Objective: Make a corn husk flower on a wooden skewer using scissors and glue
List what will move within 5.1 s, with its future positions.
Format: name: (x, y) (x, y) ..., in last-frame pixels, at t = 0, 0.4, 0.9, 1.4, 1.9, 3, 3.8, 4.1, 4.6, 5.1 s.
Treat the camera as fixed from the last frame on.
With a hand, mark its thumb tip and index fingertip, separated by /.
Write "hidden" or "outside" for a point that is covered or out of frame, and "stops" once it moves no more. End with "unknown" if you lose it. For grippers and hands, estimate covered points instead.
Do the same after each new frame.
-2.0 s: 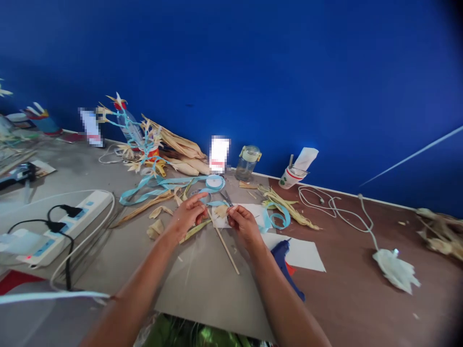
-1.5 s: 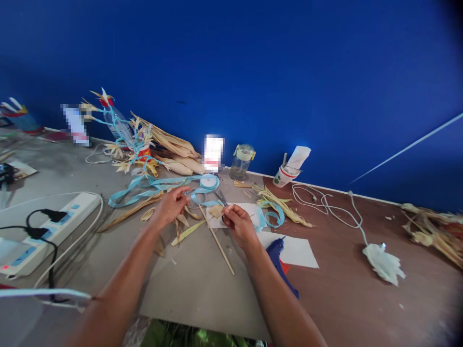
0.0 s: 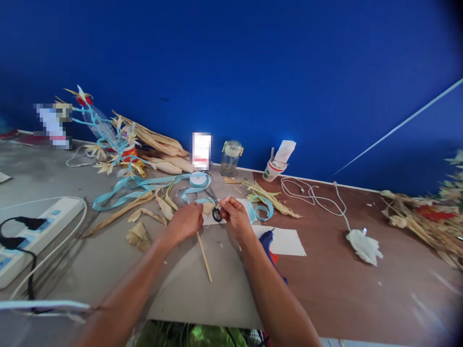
small corn husk petal: (220, 203) (219, 204) (221, 204) (217, 204) (218, 202) (217, 210) (201, 191) (201, 191) (203, 192) (205, 193)
left hand: (200, 216)/(200, 217) (199, 215)/(197, 217) (195, 217)/(195, 220) (209, 214)/(206, 212) (217, 214)/(217, 205) (216, 219)/(217, 214) (202, 204)/(202, 197) (202, 204)/(202, 198) (204, 206)/(204, 199) (205, 207)/(206, 201)
right hand: (222, 202)/(224, 207) (222, 202)/(224, 207) (222, 202)/(224, 207) (224, 199)/(224, 205) (224, 198)/(225, 204) (219, 202)/(222, 212) (219, 211)/(221, 206) (219, 215)/(222, 208) (227, 211)/(226, 205) (227, 207)/(225, 205)

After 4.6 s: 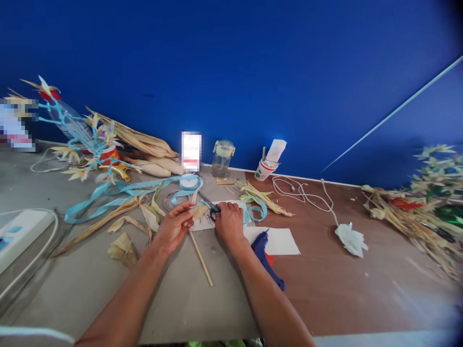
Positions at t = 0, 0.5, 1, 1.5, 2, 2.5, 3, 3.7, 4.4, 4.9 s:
bunch of shredded corn husk: (265, 200) (265, 200) (265, 200) (265, 200) (265, 200) (252, 193) (265, 179) (260, 174) (204, 210) (220, 198)
short curled blue ribbon: (254, 209) (254, 209) (254, 209) (254, 209) (254, 209) (254, 209) (252, 199) (229, 206) stops
left hand: (195, 211)/(195, 204) (197, 213)/(197, 205) (197, 212)/(197, 204) (197, 212)/(197, 204) (195, 219)/(203, 213) (195, 222)/(202, 218) (197, 221)/(202, 218) (201, 214)/(205, 212) (201, 213)/(198, 217) (188, 206)/(185, 210)
right hand: (220, 214)/(219, 208) (221, 210)/(218, 208) (206, 215)/(205, 213) (221, 207)/(216, 200) (249, 190)/(245, 186) (252, 196)/(253, 187) (264, 178)/(263, 178) (256, 160)/(258, 166) (197, 204)/(201, 203) (223, 193)/(220, 196)

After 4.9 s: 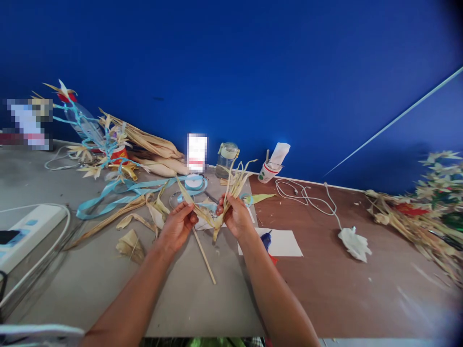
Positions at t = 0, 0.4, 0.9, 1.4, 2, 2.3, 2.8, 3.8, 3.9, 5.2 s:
bunch of shredded corn husk: (226, 198) (223, 198) (243, 183) (256, 195) stops
broad pale corn husk leaf: (162, 205) (162, 205) (162, 201) (193, 190) (199, 200) (203, 197) (203, 201) (220, 195) (225, 192) (177, 193)
thin curved corn husk strip: hidden hidden hidden hidden hidden hidden hidden (183, 212) (183, 213) (190, 219)
left hand: (195, 204)/(191, 208) (204, 210)/(207, 209) (163, 213)/(170, 210) (189, 208)/(197, 200) (199, 207)/(197, 211) (201, 210)/(198, 212) (203, 212)/(199, 216) (183, 208)/(179, 214) (182, 207)/(177, 213) (197, 209)/(196, 210)
right hand: (228, 193)/(225, 196) (219, 197)/(219, 199) (245, 185)/(256, 171) (192, 210)/(194, 208) (198, 205)/(202, 211) (200, 209)/(204, 210) (198, 212)/(202, 211) (224, 196)/(230, 198) (230, 193)/(237, 197) (191, 201)/(191, 202)

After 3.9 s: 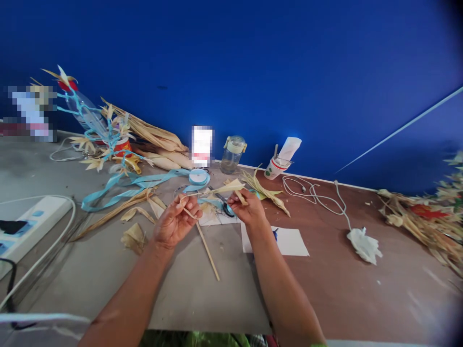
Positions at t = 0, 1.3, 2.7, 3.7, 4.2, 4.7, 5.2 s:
broad pale corn husk leaf: (231, 188) (182, 188) (182, 188) (195, 193) (194, 197) (193, 203) (193, 204)
thin curved corn husk strip: (188, 210) (197, 215) (189, 249) stops
left hand: (187, 204)/(182, 209) (202, 206)/(201, 207) (158, 188)/(162, 195) (195, 199)/(193, 198) (196, 202)/(195, 201) (191, 206)/(196, 198) (190, 208)/(194, 199)
right hand: (236, 189)/(243, 194) (196, 197)/(196, 199) (203, 201)/(200, 207) (200, 195)/(200, 195) (194, 197)/(200, 202) stops

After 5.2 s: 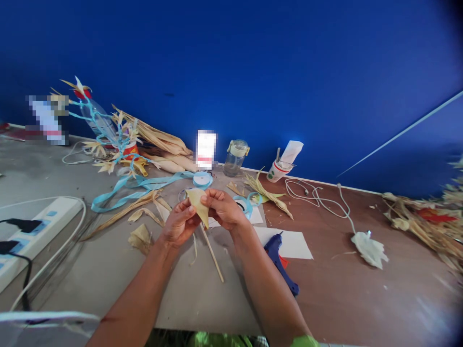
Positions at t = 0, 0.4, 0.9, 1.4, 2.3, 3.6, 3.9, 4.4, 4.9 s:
broad pale corn husk leaf: (199, 204) (200, 204) (200, 207) (200, 207) (204, 202) (270, 172) (303, 166) (153, 195) (153, 195)
long thin corn husk strip: hidden hidden hidden hidden hidden (200, 216) (170, 199) (181, 199) (202, 203)
left hand: (196, 209)/(199, 200) (198, 208)/(200, 202) (196, 210)/(196, 206) (194, 210)/(196, 205) (204, 207)/(200, 209) (198, 218)/(196, 221) (176, 208)/(177, 211) (183, 205)/(180, 208) (203, 208)/(200, 210)
right hand: (201, 198)/(206, 203) (202, 199)/(208, 204) (203, 198)/(207, 203) (201, 197)/(207, 204) (200, 202)/(203, 203) (286, 158)/(281, 167) (317, 161)/(309, 168) (190, 175)/(189, 176) (206, 197)/(207, 200)

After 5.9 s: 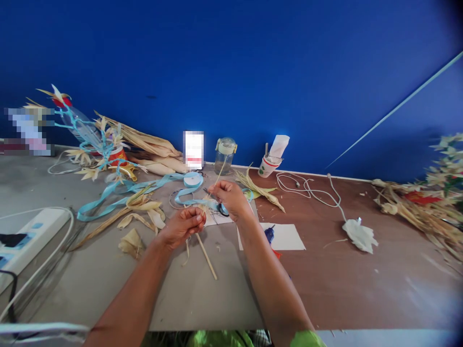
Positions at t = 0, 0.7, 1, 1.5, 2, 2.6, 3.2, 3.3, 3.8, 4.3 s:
long thin corn husk strip: (213, 188) (218, 183) (198, 200) (199, 197) (204, 188) (205, 187) (197, 200) (195, 201) (187, 206) (201, 197)
left hand: (204, 216)/(202, 219) (204, 214)/(199, 217) (201, 212)/(197, 216) (202, 213)/(198, 216) (200, 209)/(196, 211) (188, 202)/(184, 202) (181, 201)/(177, 201) (181, 202)/(177, 201) (183, 201)/(179, 202) (184, 199)/(183, 195)
right hand: (208, 187)/(214, 194) (208, 186)/(218, 194) (200, 202)/(195, 201) (198, 201)/(202, 205) (197, 197)/(206, 202) (190, 196)/(197, 206) (184, 201)/(186, 209) (184, 201)/(187, 210) (184, 203)/(185, 204) (193, 200)/(192, 204)

